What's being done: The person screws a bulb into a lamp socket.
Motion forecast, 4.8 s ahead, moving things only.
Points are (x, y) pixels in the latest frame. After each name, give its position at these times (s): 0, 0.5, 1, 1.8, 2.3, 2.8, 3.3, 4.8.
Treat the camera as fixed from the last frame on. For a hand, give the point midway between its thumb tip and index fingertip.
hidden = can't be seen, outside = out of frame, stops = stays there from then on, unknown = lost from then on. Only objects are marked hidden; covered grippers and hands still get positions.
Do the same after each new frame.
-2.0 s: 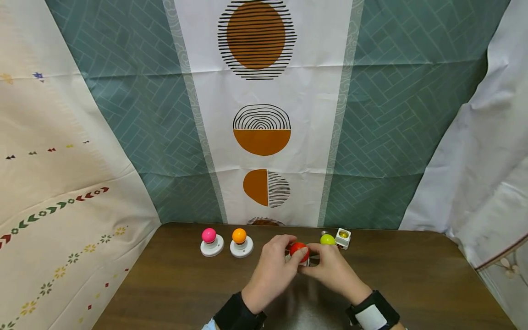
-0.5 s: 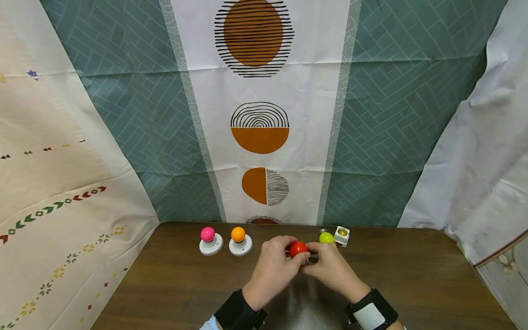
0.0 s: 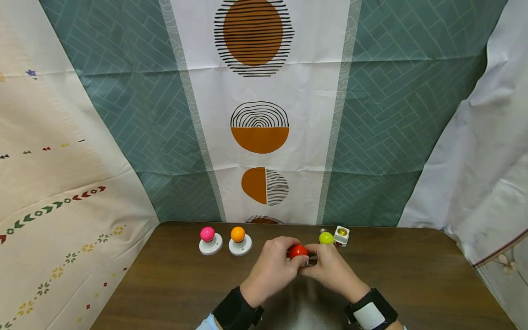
red bulb: (299, 252) (300, 248) (304, 249) (302, 253) (300, 255) (293, 242) (270, 228) (264, 234)
white plug-in lamp socket: (300, 259) (299, 258) (300, 258) (299, 263) (298, 266) (293, 254) (272, 239) (265, 245)
left hand: (302, 253) (302, 247) (289, 245) (294, 265) (291, 268) (287, 259) (270, 246) (261, 250)
right hand: (293, 264) (294, 260) (299, 258) (296, 263) (296, 263) (297, 251) stops

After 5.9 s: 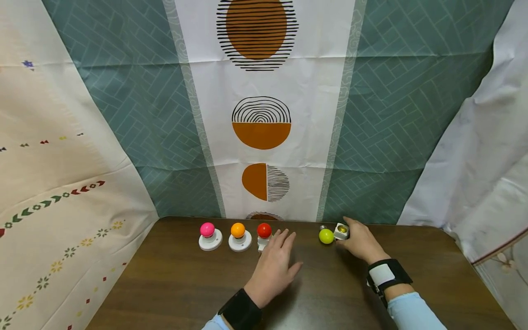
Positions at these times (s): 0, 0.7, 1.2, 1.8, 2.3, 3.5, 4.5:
yellow-green bulb: (326, 236) (326, 236) (326, 236) (326, 236) (313, 234) (303, 240) (288, 245)
white square socket with brass insert: (342, 232) (340, 232) (344, 237) (345, 247) (344, 247) (335, 244) (321, 252)
left hand: (296, 249) (293, 252) (295, 248) (304, 236) (313, 231) (305, 243) (291, 246)
right hand: (339, 230) (337, 231) (341, 235) (341, 246) (341, 245) (330, 244) (317, 253)

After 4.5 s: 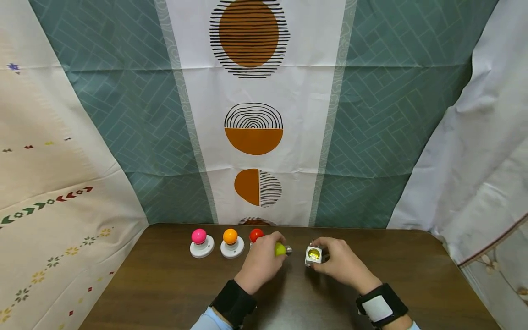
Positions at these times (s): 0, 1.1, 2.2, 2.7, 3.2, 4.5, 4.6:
yellow-green bulb: (280, 249) (284, 238) (294, 249) (298, 252) (298, 249) stops
white square socket with brass insert: (314, 256) (302, 255) (304, 257) (305, 258) hidden (301, 258) (301, 258)
left hand: (284, 251) (289, 237) (298, 251) (305, 253) (300, 251) stops
right hand: (309, 258) (297, 259) stops

